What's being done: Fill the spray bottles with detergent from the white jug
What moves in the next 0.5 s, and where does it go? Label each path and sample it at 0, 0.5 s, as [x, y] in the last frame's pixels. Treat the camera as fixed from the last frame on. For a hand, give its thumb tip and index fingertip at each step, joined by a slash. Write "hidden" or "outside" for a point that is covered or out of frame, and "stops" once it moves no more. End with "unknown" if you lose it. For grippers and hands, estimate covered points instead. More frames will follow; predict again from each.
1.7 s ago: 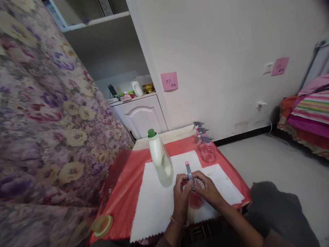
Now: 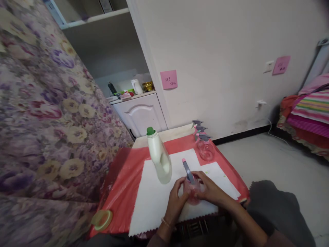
left hand: [191, 190]/[188, 179] [200, 198]/[191, 175]
right hand: [195, 196]/[190, 174] [204, 190]/[191, 175]

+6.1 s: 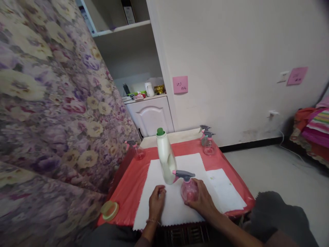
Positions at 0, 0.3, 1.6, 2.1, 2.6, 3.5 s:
left hand: [165, 190]/[165, 189] [182, 197]/[181, 190] [193, 182]/[191, 178] [189, 184]/[187, 177] [189, 182]/[187, 177] [180, 178]/[183, 176]

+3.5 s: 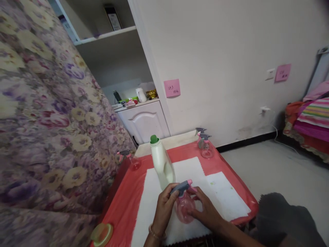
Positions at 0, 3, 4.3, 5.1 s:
left hand: [178, 190]/[182, 188] [184, 191]/[188, 188] [186, 199]/[186, 191] [187, 199]/[183, 195]
right hand: [189, 210]/[186, 191] [189, 224]/[183, 190] stops

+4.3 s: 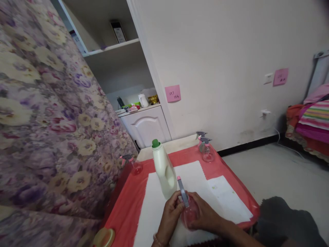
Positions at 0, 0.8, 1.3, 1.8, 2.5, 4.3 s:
grey and pink spray head with tube: [184, 193] [183, 194] [183, 195] [183, 195] [183, 193] [174, 191]
left hand: [187, 202]/[188, 195] [188, 203]/[185, 198] [189, 204]/[186, 200] [189, 204]/[185, 197] [190, 201]/[186, 195] [184, 198]/[180, 191]

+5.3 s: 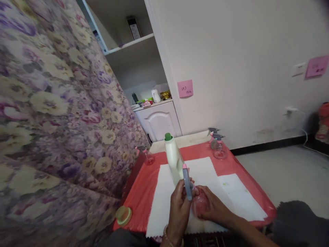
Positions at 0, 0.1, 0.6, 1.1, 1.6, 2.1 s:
grey and pink spray head with tube: [187, 183] [187, 184] [187, 200] [177, 216] [165, 197] [162, 197]
left hand: [195, 191]/[194, 183] [195, 192]/[193, 184] [189, 206]/[194, 195] [166, 225]/[175, 206] [151, 210]/[160, 196] [153, 207]/[158, 198]
right hand: [201, 214]/[195, 189] [201, 215]/[195, 189] [197, 218]/[194, 189] [197, 217]/[195, 191] [200, 217]/[198, 190] [207, 222]/[205, 191]

